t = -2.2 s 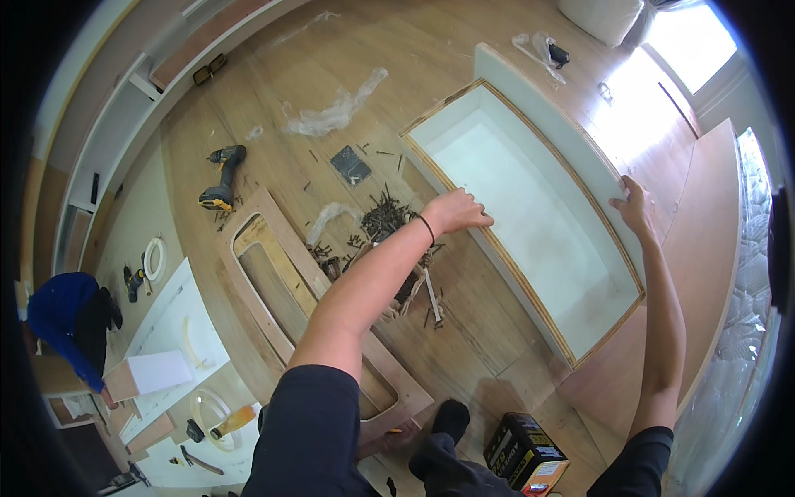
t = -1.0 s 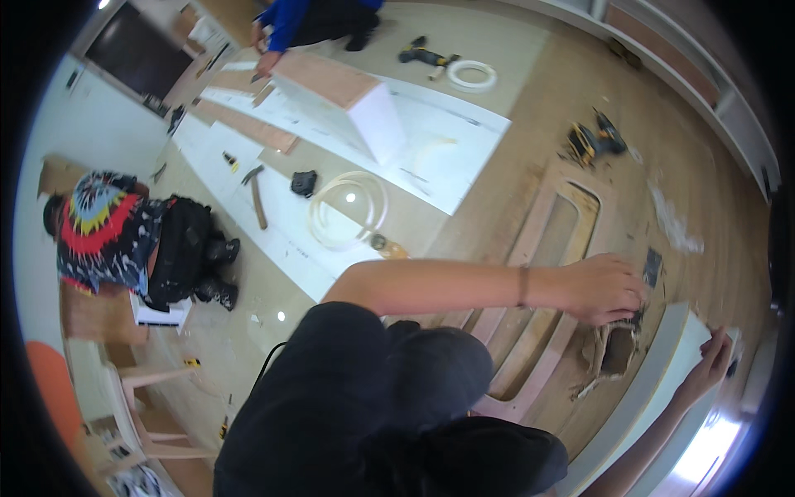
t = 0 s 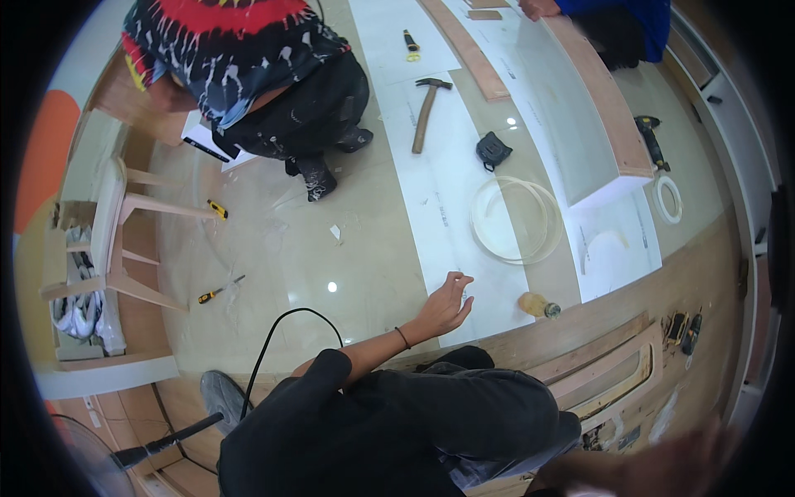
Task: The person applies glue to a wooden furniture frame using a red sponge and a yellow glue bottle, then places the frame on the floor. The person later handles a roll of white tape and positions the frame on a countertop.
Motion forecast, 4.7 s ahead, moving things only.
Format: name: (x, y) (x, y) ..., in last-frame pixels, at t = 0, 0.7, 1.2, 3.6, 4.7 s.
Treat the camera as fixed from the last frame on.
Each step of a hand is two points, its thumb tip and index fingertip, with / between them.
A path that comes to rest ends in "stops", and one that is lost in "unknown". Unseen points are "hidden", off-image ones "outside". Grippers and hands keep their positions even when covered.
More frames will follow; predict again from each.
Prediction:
left hand: (471, 299)/(469, 286) (531, 319)/(537, 284) (508, 302)/(505, 293) (532, 462)/(589, 435) unknown

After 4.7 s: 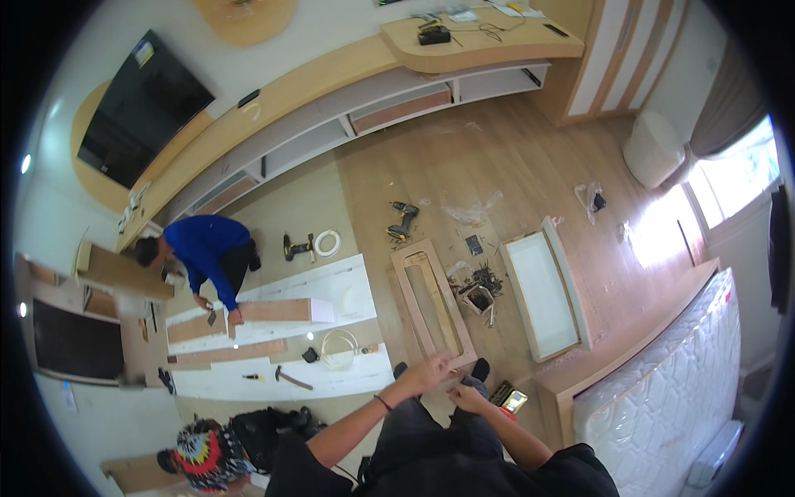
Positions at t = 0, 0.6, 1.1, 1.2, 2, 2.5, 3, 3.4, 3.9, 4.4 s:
left hand: (446, 369)/(446, 363) (405, 388)/(401, 379) outside outside outside outside/(333, 493) (339, 490)/(339, 485) outside/(368, 496) (374, 496)/(375, 493) (349, 480)/(346, 474)
right hand: (451, 396)/(451, 391) (547, 383)/(548, 378) (494, 349)/(492, 347) (480, 354)/(478, 351) (334, 404)/(332, 398) (336, 471)/(333, 465) (450, 420)/(453, 414) (451, 431)/(453, 427) (434, 427)/(435, 420) (406, 434)/(407, 428)

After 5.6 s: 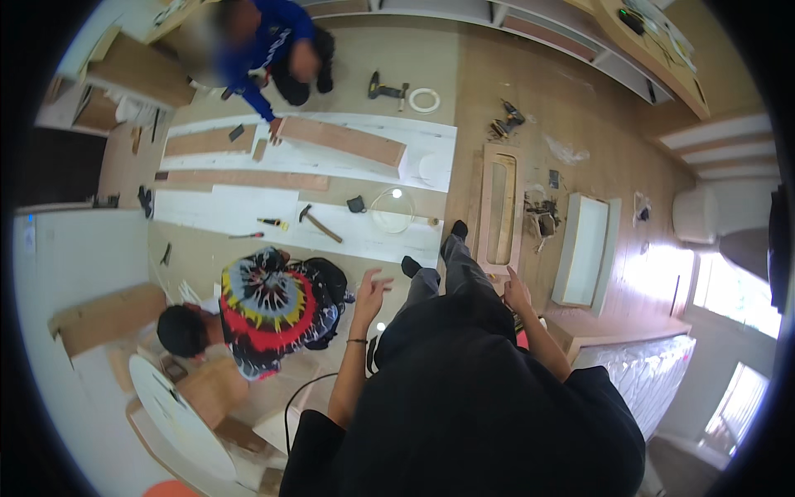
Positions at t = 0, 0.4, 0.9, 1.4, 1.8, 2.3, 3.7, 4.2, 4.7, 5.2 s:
left hand: (375, 284)/(376, 273) (495, 300)/(509, 260) (576, 419)/(598, 384) (586, 380)/(599, 371) (596, 335)/(586, 341) (419, 302)/(424, 283) (425, 328)/(420, 322) (394, 376)/(390, 369) (355, 373)/(352, 361) (373, 373)/(373, 363)
right hand: (502, 279)/(504, 268) (507, 264)/(511, 242) (507, 245)/(510, 222) (513, 243)/(517, 222) (511, 246)/(514, 225) (506, 247)/(510, 228) (504, 235)/(498, 214) (483, 304)/(477, 280) (495, 368)/(511, 351) (483, 371)/(497, 351)

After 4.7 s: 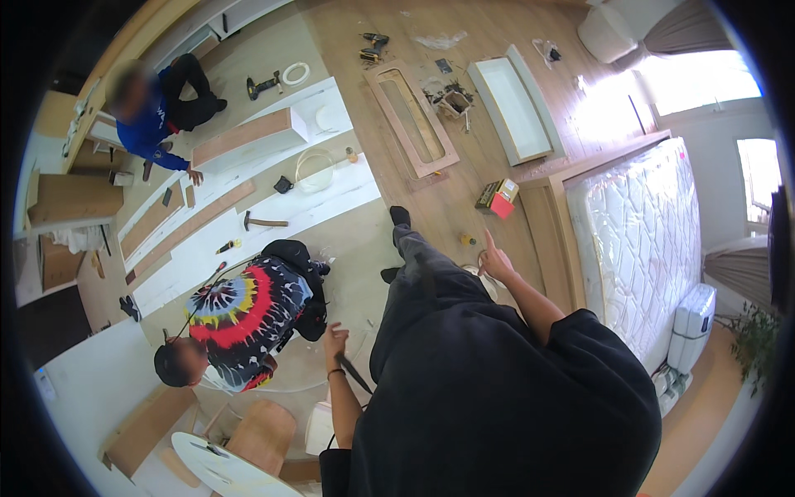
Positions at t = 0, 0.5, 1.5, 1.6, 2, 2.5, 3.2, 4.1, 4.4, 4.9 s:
long coiled cream edge-banding strip: (314, 170) (314, 170) (314, 170) (314, 170) (314, 170) (314, 170) (320, 168) (307, 167) (344, 173) (388, 182)
short white edge-banding strip: (328, 117) (328, 117) (328, 117) (328, 117) (328, 117) (328, 117) (330, 130) (305, 100) (376, 82) (504, 125)
left hand: (345, 333)/(338, 322) (360, 324)/(356, 313) (380, 317)/(380, 320) (381, 314)/(378, 313) (370, 286)/(369, 287) (334, 191)/(335, 196) (345, 161)/(345, 165) (267, 214)/(277, 203) (253, 214)/(265, 208) (206, 163)/(216, 171)
right hand: (481, 255)/(490, 230) (470, 265)/(473, 237) (479, 253)/(478, 221) (478, 246)/(480, 213) (459, 185)/(460, 178) (351, 139)/(351, 136) (339, 148)/(344, 144) (325, 135)/(331, 132) (376, 119)/(377, 119) (486, 153)/(481, 158)

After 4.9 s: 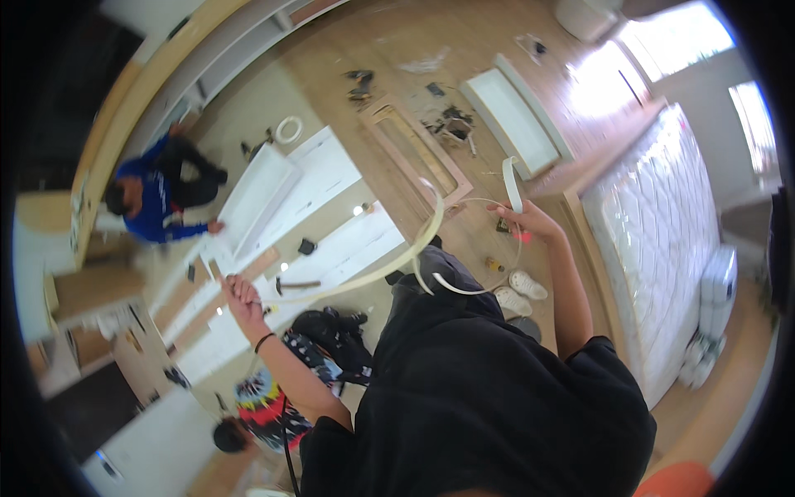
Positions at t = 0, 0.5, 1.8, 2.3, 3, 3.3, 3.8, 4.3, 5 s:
long coiled cream edge-banding strip: (404, 255) (455, 197) (401, 124) (388, 123) (405, 125) (412, 129) (402, 141) stops
short white edge-banding strip: (511, 183) (623, 206) (447, 128) (423, 106) (427, 159) (443, 172) (442, 180) (427, 160) (413, 146)
left hand: (218, 278)/(231, 285) (164, 199)/(177, 208) (366, 165)/(352, 164) (376, 181)/(361, 179) (407, 142)/(401, 131) (426, 152)/(426, 141) (432, 167)/(426, 160) (424, 152)/(421, 153) (405, 129)/(411, 132)
right hand: (497, 211)/(492, 212) (602, 220)/(592, 226) (424, 141)/(427, 141) (407, 118)/(416, 116) (411, 178)/(414, 181) (422, 184)/(424, 188) (431, 191)/(433, 196) (431, 165)/(424, 171) (423, 140)/(416, 142)

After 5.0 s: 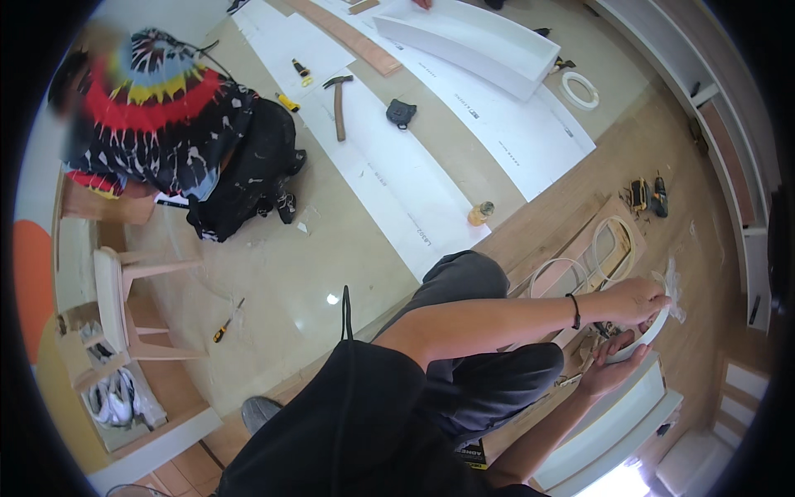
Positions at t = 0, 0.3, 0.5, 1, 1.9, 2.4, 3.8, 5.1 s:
short white edge-banding strip: (648, 333) (656, 327) (651, 340) (626, 343) (627, 317) (630, 311) (611, 241) hidden
left hand: (669, 306)/(652, 316) (645, 277)/(636, 279) (649, 267)/(637, 275) (627, 328)/(615, 332) (615, 213)/(604, 205) (625, 309)/(626, 306) (613, 255)/(616, 232) unknown
right hand: (646, 346)/(636, 326) (636, 355)/(631, 335) (633, 365)/(627, 342) (614, 364)/(607, 344) (590, 344)/(593, 327) (596, 330)/(612, 322) (594, 278)/(615, 265) unknown

